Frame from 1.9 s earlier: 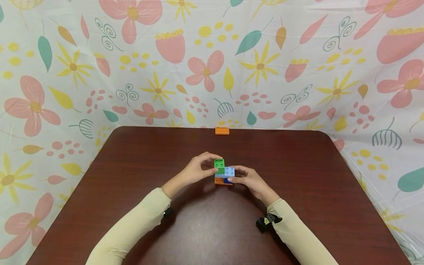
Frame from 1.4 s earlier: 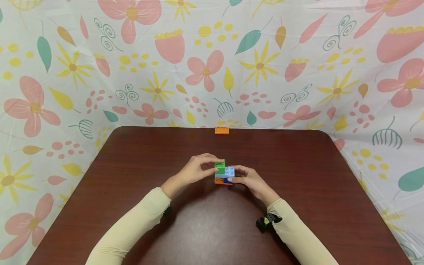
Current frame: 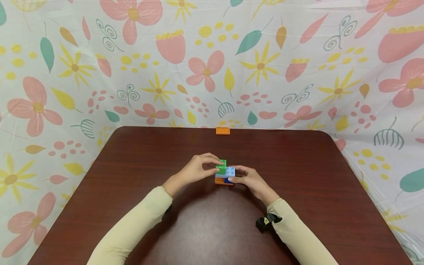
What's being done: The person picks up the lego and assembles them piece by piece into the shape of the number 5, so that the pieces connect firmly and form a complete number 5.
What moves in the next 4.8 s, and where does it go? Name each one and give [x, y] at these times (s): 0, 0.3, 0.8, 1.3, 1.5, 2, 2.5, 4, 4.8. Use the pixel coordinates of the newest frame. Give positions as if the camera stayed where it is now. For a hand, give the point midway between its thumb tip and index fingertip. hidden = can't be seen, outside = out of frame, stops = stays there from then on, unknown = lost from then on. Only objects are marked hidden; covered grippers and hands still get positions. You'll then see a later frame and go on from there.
right hand: [236, 173] [235, 174] [236, 173] [236, 174] [236, 174] [236, 174] [236, 174] [242, 175] [245, 149]

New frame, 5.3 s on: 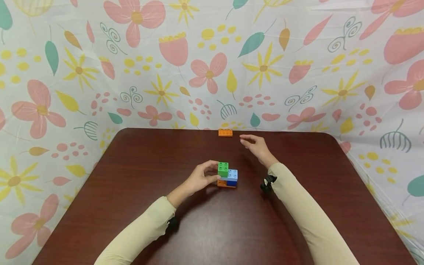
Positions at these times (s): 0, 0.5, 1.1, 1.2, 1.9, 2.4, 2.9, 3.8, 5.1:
right hand: [248, 139] [245, 133] [237, 129] [236, 129] [234, 132] [234, 134] [237, 136] [235, 139] [239, 138]

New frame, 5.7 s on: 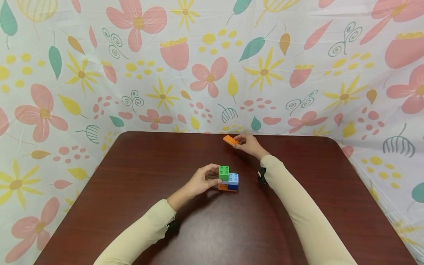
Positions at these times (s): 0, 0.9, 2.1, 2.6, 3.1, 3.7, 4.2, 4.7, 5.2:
flat orange lego plate: [231, 141] [233, 144] [236, 153] [233, 159] [231, 165] [230, 168] stops
right hand: [241, 143] [244, 146] [247, 155] [244, 163] [242, 168] [241, 171] [238, 172] stops

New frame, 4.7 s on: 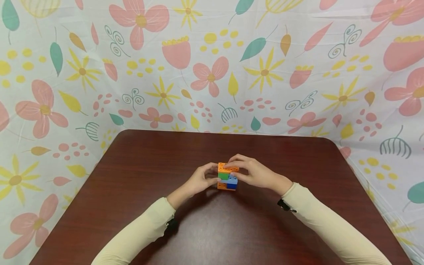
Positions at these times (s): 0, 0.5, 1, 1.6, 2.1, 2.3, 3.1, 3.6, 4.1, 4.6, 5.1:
left hand: [228, 174] [229, 174] [229, 173] [229, 173] [229, 173] [228, 174] [228, 168] [229, 166] [229, 168] [228, 167] [229, 163]
right hand: [235, 173] [235, 173] [234, 173] [234, 173] [234, 174] [235, 172] [247, 169] [243, 175] [242, 179] [242, 180] [242, 175]

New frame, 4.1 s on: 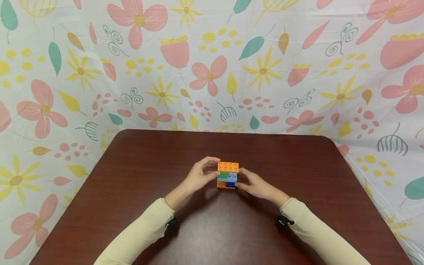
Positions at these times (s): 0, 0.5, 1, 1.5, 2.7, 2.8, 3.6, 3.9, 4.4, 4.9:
flat orange lego plate: [228, 167] [228, 166] [228, 162] [227, 155] [228, 147] stops
green, blue and orange lego assembly: [227, 180] [227, 179] [227, 176] [227, 171] [227, 164] stops
left hand: [227, 167] [227, 166] [227, 162] [226, 155] [228, 148] [228, 148] [228, 149] [228, 149] [229, 152] [228, 153]
right hand: [240, 179] [240, 179] [240, 175] [241, 170] [242, 165] stops

